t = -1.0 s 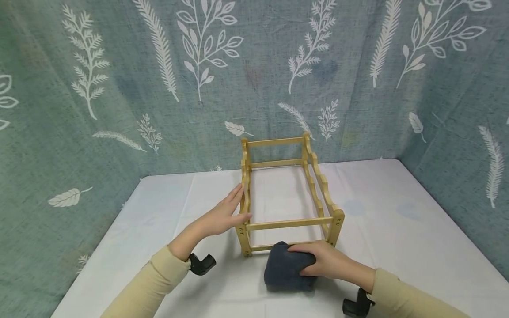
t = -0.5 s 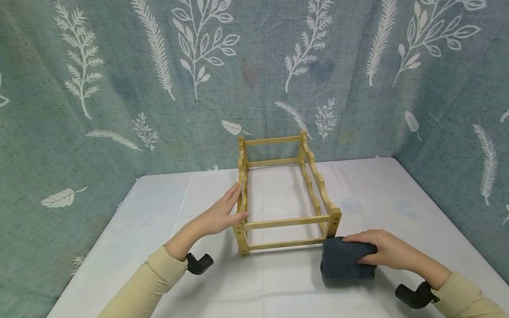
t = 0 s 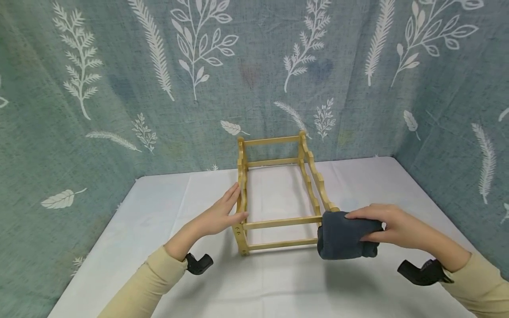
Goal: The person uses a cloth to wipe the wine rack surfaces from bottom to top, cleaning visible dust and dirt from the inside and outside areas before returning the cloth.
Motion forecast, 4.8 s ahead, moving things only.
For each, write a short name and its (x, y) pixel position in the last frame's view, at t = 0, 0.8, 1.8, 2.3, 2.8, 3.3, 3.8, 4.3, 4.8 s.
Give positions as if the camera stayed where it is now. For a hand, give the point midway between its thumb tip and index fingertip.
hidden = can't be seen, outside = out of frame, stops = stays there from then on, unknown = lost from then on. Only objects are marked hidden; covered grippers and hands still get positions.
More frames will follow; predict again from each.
folded dark blue cloth: (348, 236) (346, 234) (249, 240) (299, 235) (337, 232) (293, 236) (247, 245) (242, 263) (241, 254)
right hand: (343, 232) (339, 229) (247, 233) (296, 227) (335, 226) (290, 229) (246, 237) (240, 255) (241, 248)

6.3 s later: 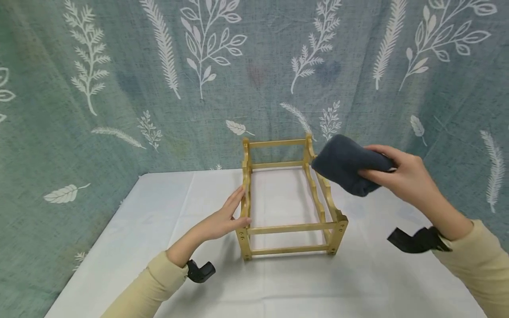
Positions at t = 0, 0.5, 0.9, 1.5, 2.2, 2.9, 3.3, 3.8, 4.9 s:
folded dark blue cloth: (352, 165) (288, 156) (266, 171) (265, 175) (290, 172) (270, 175) (264, 177) (293, 176) (261, 153)
left hand: (239, 201) (240, 209) (240, 210) stops
right hand: (351, 161) (282, 149) (258, 166) (262, 169) (288, 164) (265, 168) (257, 169) (282, 166) (257, 148)

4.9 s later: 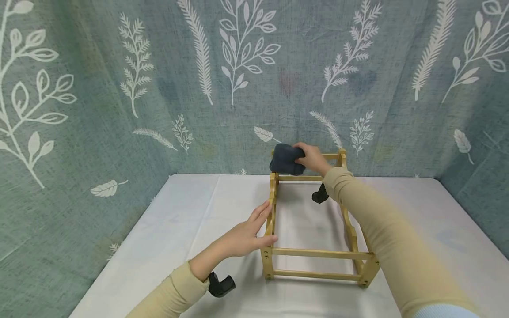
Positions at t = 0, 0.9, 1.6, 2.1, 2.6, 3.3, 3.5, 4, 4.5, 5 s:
folded dark blue cloth: (288, 160) (325, 162) (293, 163) (305, 163) (324, 163) (359, 142) (380, 151) (412, 199) (409, 218) (415, 220)
right hand: (284, 154) (320, 153) (289, 155) (299, 155) (318, 153) (356, 137) (378, 146) (410, 196) (406, 216) (390, 190)

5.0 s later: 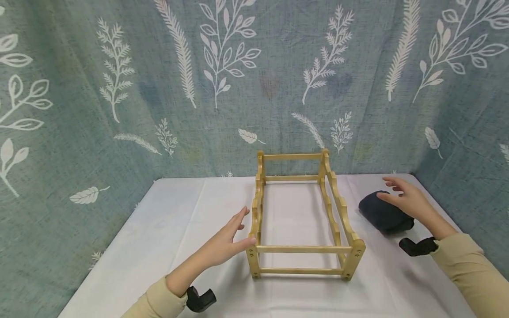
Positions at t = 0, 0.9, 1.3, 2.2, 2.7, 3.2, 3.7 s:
wooden wine rack: (298, 213) (298, 213) (292, 217) (284, 212) (285, 212) (289, 204) hidden
left hand: (242, 220) (242, 222) (227, 215) (215, 197) (241, 233) (226, 220) unknown
right hand: (367, 186) (322, 181) (324, 189) (333, 187) (342, 184) (347, 201) unknown

